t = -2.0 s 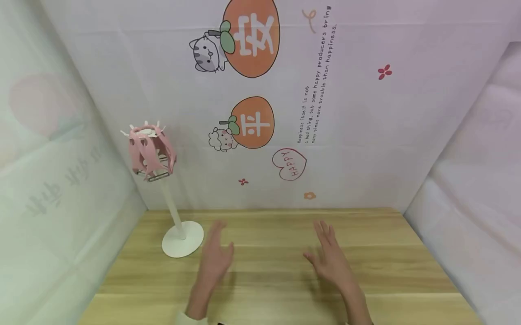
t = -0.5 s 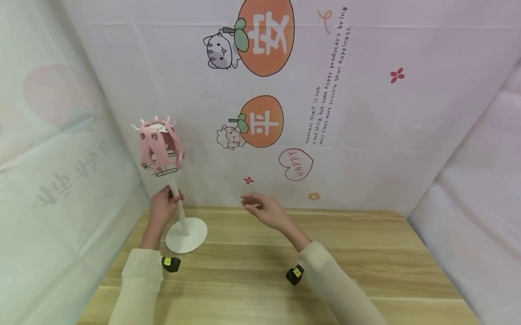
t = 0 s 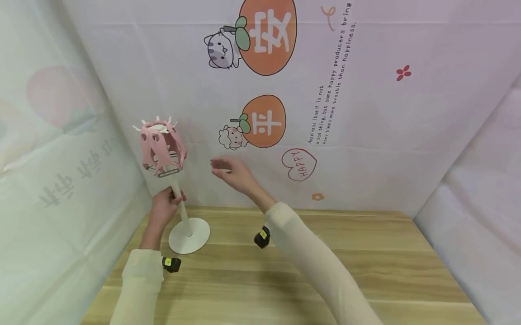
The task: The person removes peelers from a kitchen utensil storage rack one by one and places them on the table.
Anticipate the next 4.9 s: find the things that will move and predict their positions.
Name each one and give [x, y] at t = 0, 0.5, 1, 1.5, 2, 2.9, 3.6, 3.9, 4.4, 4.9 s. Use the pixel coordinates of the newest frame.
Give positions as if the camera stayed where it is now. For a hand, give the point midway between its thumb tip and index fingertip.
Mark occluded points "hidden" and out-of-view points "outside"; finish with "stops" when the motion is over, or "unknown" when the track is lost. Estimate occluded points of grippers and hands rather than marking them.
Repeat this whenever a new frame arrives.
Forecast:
pink peeler: [181, 149] [179, 150] [180, 141] [196, 142] [204, 159] [211, 189] [215, 220] [213, 235] [212, 261] [214, 269]
right hand: [216, 167] [184, 144] [187, 142] [198, 148] [206, 163] [217, 191] [220, 221] [219, 236] [218, 260] [220, 269]

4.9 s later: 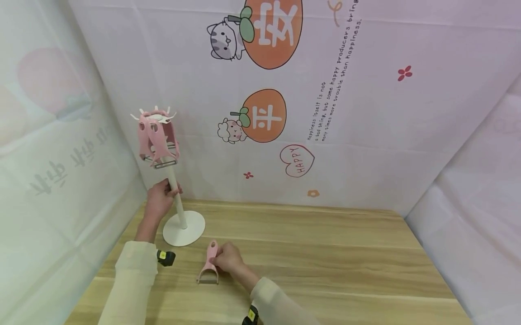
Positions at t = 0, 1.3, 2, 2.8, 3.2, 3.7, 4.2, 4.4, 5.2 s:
right hand: [216, 263] [231, 240] [228, 237] [222, 225] [211, 189] [202, 146] [182, 136] [177, 137] [185, 134]

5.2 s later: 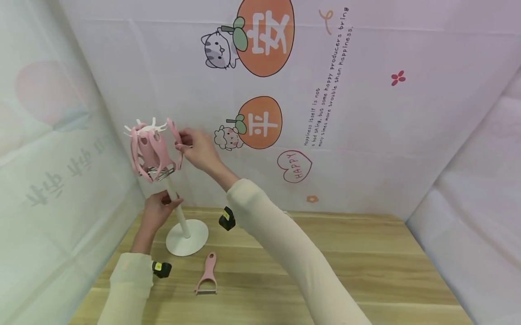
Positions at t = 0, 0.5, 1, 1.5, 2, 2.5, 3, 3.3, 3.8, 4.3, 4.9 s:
pink peeler: [177, 143] [187, 147] [194, 156] [201, 164] [211, 180] [219, 199] [226, 225] [229, 237] [232, 253] [233, 269] [234, 272]
right hand: [180, 141] [189, 146] [195, 156] [204, 163] [215, 178] [223, 197] [232, 225] [235, 235] [239, 250] [240, 263] [240, 267]

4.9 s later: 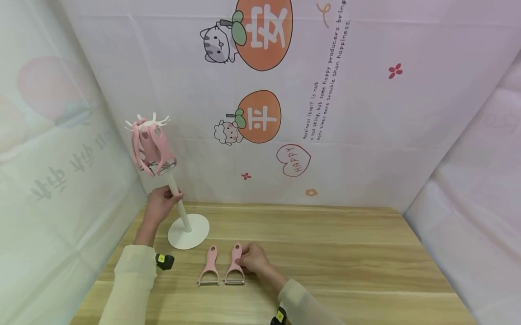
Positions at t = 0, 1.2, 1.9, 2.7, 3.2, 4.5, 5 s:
right hand: [241, 260] [248, 251] [250, 241] [235, 213] [209, 165] [184, 136] [188, 137]

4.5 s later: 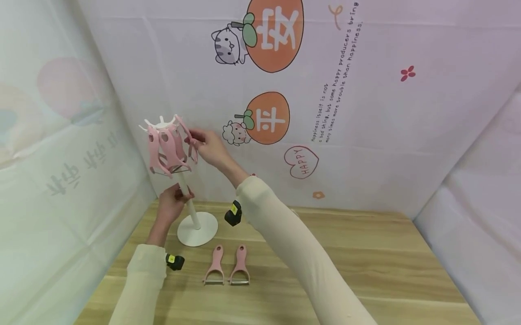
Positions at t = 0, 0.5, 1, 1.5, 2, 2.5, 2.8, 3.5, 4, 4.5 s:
pink peeler: [189, 138] [195, 139] [205, 150] [216, 161] [224, 176] [231, 188] [235, 197] [247, 219] [251, 233] [257, 245]
right hand: [194, 136] [197, 137] [206, 147] [220, 162] [226, 177] [234, 189] [238, 197] [250, 218] [257, 231] [262, 242]

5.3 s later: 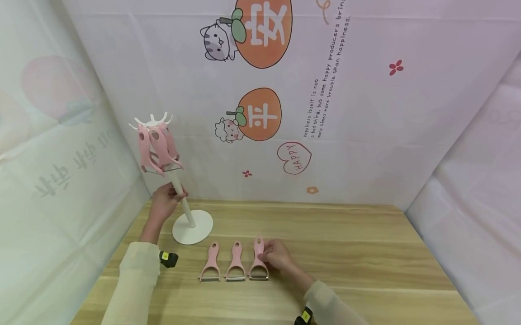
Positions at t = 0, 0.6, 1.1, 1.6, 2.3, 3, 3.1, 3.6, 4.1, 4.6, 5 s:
pink peeler: hidden hidden hidden hidden [177, 147] [177, 147] [178, 147] [181, 141] [187, 133] [205, 137] [221, 147]
right hand: [264, 255] [265, 257] [271, 247] [269, 240] [232, 189] [186, 136] [183, 134] [184, 137] [189, 127] [207, 132] [225, 144]

